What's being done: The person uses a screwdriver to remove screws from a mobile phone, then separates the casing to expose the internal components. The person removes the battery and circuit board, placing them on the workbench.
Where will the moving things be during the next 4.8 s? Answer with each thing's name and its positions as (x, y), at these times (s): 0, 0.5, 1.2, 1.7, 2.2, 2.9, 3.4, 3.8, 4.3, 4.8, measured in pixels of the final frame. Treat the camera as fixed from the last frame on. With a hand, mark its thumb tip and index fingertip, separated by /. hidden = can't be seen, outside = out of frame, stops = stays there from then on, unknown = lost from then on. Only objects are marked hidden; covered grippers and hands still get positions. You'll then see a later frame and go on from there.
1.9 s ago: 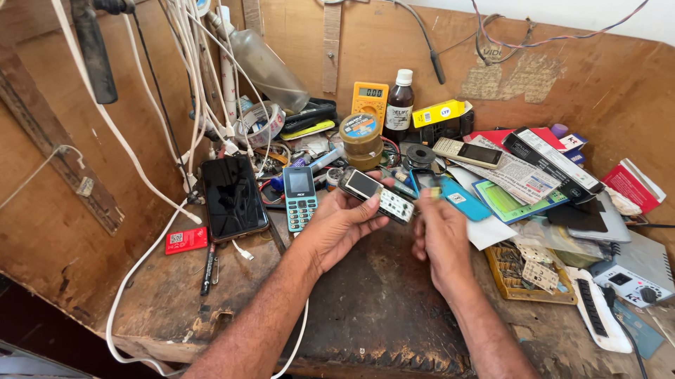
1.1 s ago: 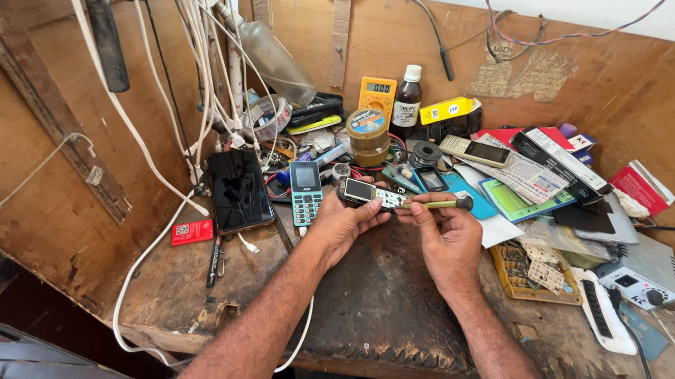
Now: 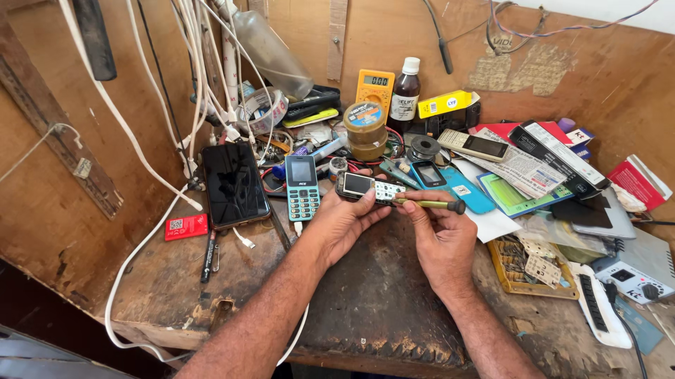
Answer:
yellow-green screwdriver with black cap: (431, 204) (416, 216) (427, 205) (400, 226) (395, 229) (449, 199) (452, 197) (440, 196) (444, 197) (451, 193)
left hand: (373, 191)/(373, 174) (372, 191)/(373, 175) (372, 192)/(373, 177) (371, 191)/(369, 177) (371, 192)/(367, 177) (366, 180)/(375, 186) (376, 196)/(372, 188) (380, 196)/(375, 189) stops
right hand: (407, 205)/(403, 196) (393, 213)/(392, 201) (403, 205)/(401, 197) (385, 217)/(387, 204) (381, 222)/(382, 207) (427, 196)/(424, 194) (428, 194)/(426, 190) (417, 195)/(416, 193) (430, 192)/(423, 193) (429, 191)/(425, 189)

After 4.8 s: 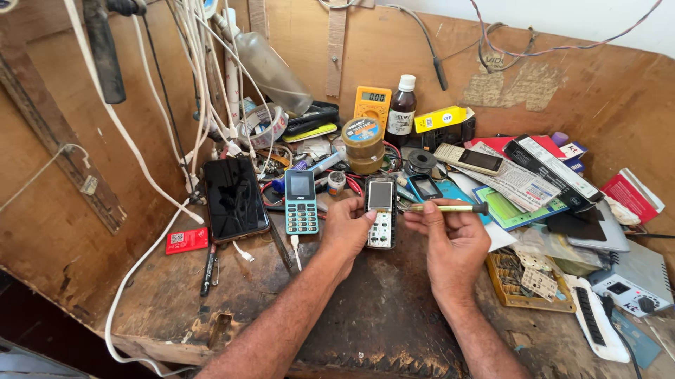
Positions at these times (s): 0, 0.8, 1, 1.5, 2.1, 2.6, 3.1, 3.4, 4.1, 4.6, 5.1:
opened keypad phone body: (380, 211) (379, 209) (381, 210) (380, 211) (379, 213) (376, 220) (380, 221) (381, 222) (378, 232) (370, 234) (374, 237)
yellow-green screwdriver with black cap: (450, 208) (447, 209) (442, 208) (426, 206) (435, 202) (438, 205) (443, 196) (433, 212) (408, 219) (396, 211) (416, 218)
left hand: (376, 211)/(379, 203) (394, 218)/(365, 193) (396, 221)/(368, 196) (396, 222)/(368, 198) (395, 222)/(372, 196) (398, 224)/(380, 203) (401, 228)/(380, 198) (390, 240)/(371, 197) (379, 250)/(362, 215) (378, 257)/(357, 206) (378, 266)/(352, 216)
right hand: (429, 206)/(425, 204) (427, 203)/(427, 203) (421, 202)/(424, 203) (405, 202)/(410, 203) (421, 196)/(417, 197) (422, 199)/(418, 200) (441, 192)/(428, 202) (417, 208)/(418, 214) (383, 228)/(405, 222) (375, 221)/(381, 217) (395, 222)/(404, 221)

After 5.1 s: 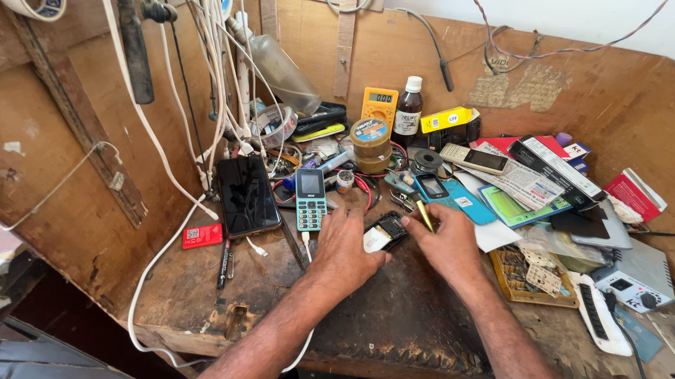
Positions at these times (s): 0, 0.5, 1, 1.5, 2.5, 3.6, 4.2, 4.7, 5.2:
opened keypad phone body: (383, 233) (380, 231) (394, 230) (384, 228) (378, 227) (375, 215) stops
yellow-green screwdriver with black cap: (424, 215) (414, 212) (448, 216) (441, 220) (446, 215) (429, 187) (420, 186) (421, 187) (422, 194)
small black phone cover piece: (392, 223) (391, 218) (427, 218) (424, 225) (420, 226) (420, 226) hidden hidden hidden
left hand: (386, 261)/(361, 212) (383, 253)/(366, 226) (397, 249)/(378, 219) (383, 247)/(366, 208) (380, 231)/(377, 212) (380, 234)/(371, 206) stops
right hand: (404, 218)/(412, 218) (391, 226)/(408, 219) (424, 221)/(438, 219) (422, 225)/(442, 219) (436, 211)/(440, 223) (416, 188)/(415, 186) (409, 184)/(408, 187) (412, 185)/(410, 187) (416, 188)/(410, 193)

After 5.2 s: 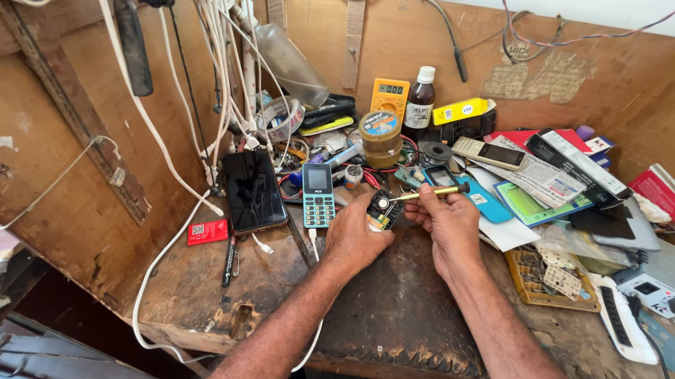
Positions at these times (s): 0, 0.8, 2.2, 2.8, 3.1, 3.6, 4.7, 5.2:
yellow-green screwdriver with black cap: (432, 193) (429, 191) (400, 192) (402, 192) (409, 191) (417, 189) (394, 195) (391, 189)
right hand: (426, 187)/(420, 192) (422, 186)/(416, 195) (386, 204)/(396, 203) (379, 205)/(391, 211) (384, 204)/(391, 208) (392, 200)/(398, 203) (392, 210)/(384, 198) (391, 208)/(380, 195)

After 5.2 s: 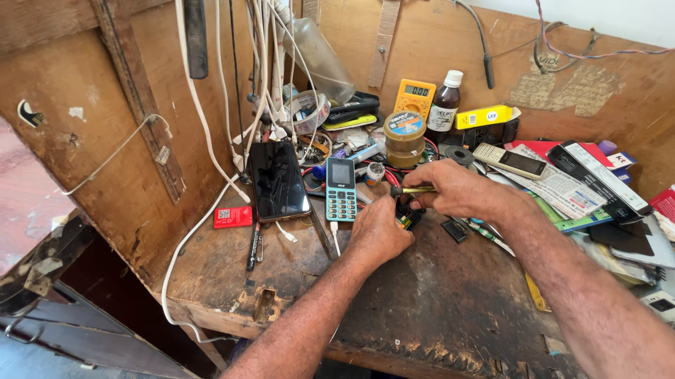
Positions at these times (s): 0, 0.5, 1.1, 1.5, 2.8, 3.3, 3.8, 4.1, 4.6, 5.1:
opened keypad phone body: (407, 216) (406, 215) (406, 216) (405, 215) (411, 217) (396, 238) (397, 235) (405, 231) (412, 219) (415, 225)
yellow-green screwdriver with black cap: (417, 189) (409, 185) (414, 187) (423, 197) (441, 206) (424, 213) (439, 211) (447, 210) (455, 208) (493, 203)
left hand: (408, 237)/(392, 213) (408, 237)/(394, 210) (407, 236)/(393, 204) (409, 241)/(391, 205) (411, 217)/(414, 203) (396, 214)/(404, 198) (392, 210)/(402, 198) (407, 203)/(412, 200) (417, 229)/(403, 197) (413, 243)/(394, 199)
right hand: (415, 209)/(404, 195) (408, 211)/(402, 200) (412, 208)/(410, 198) (410, 211)/(409, 182) (418, 212)/(421, 192) (415, 220)/(421, 205) (424, 212)/(426, 200) (434, 209)/(441, 203) (438, 204)/(449, 200) (483, 193)/(467, 184)

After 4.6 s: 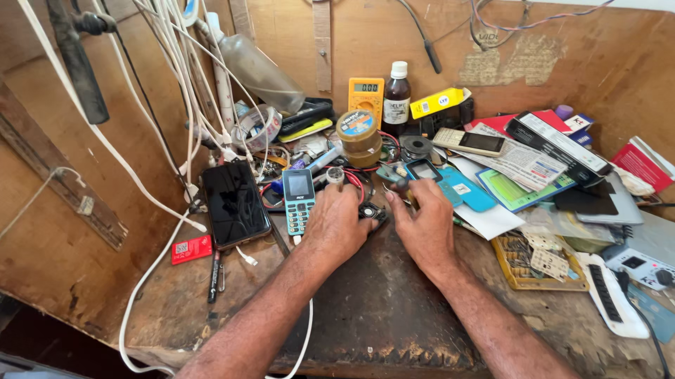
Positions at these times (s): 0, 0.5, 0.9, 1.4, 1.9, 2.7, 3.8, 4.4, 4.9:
opened keypad phone body: (370, 217) (374, 222) (365, 215) (355, 213) stops
yellow-green screwdriver with black cap: (409, 199) (439, 189) (415, 199) (414, 198) (411, 203) (408, 203) (410, 198) stops
left hand: (377, 225)/(358, 196) (375, 241)/(350, 199) (370, 235)/(349, 203) (371, 223)/(359, 200) stops
right hand: (392, 197)/(402, 191) (426, 181)/(413, 173) (407, 187)/(403, 191) (397, 197)/(400, 198) (392, 202)/(395, 202) (388, 203)/(389, 201) (395, 198)/(398, 195) stops

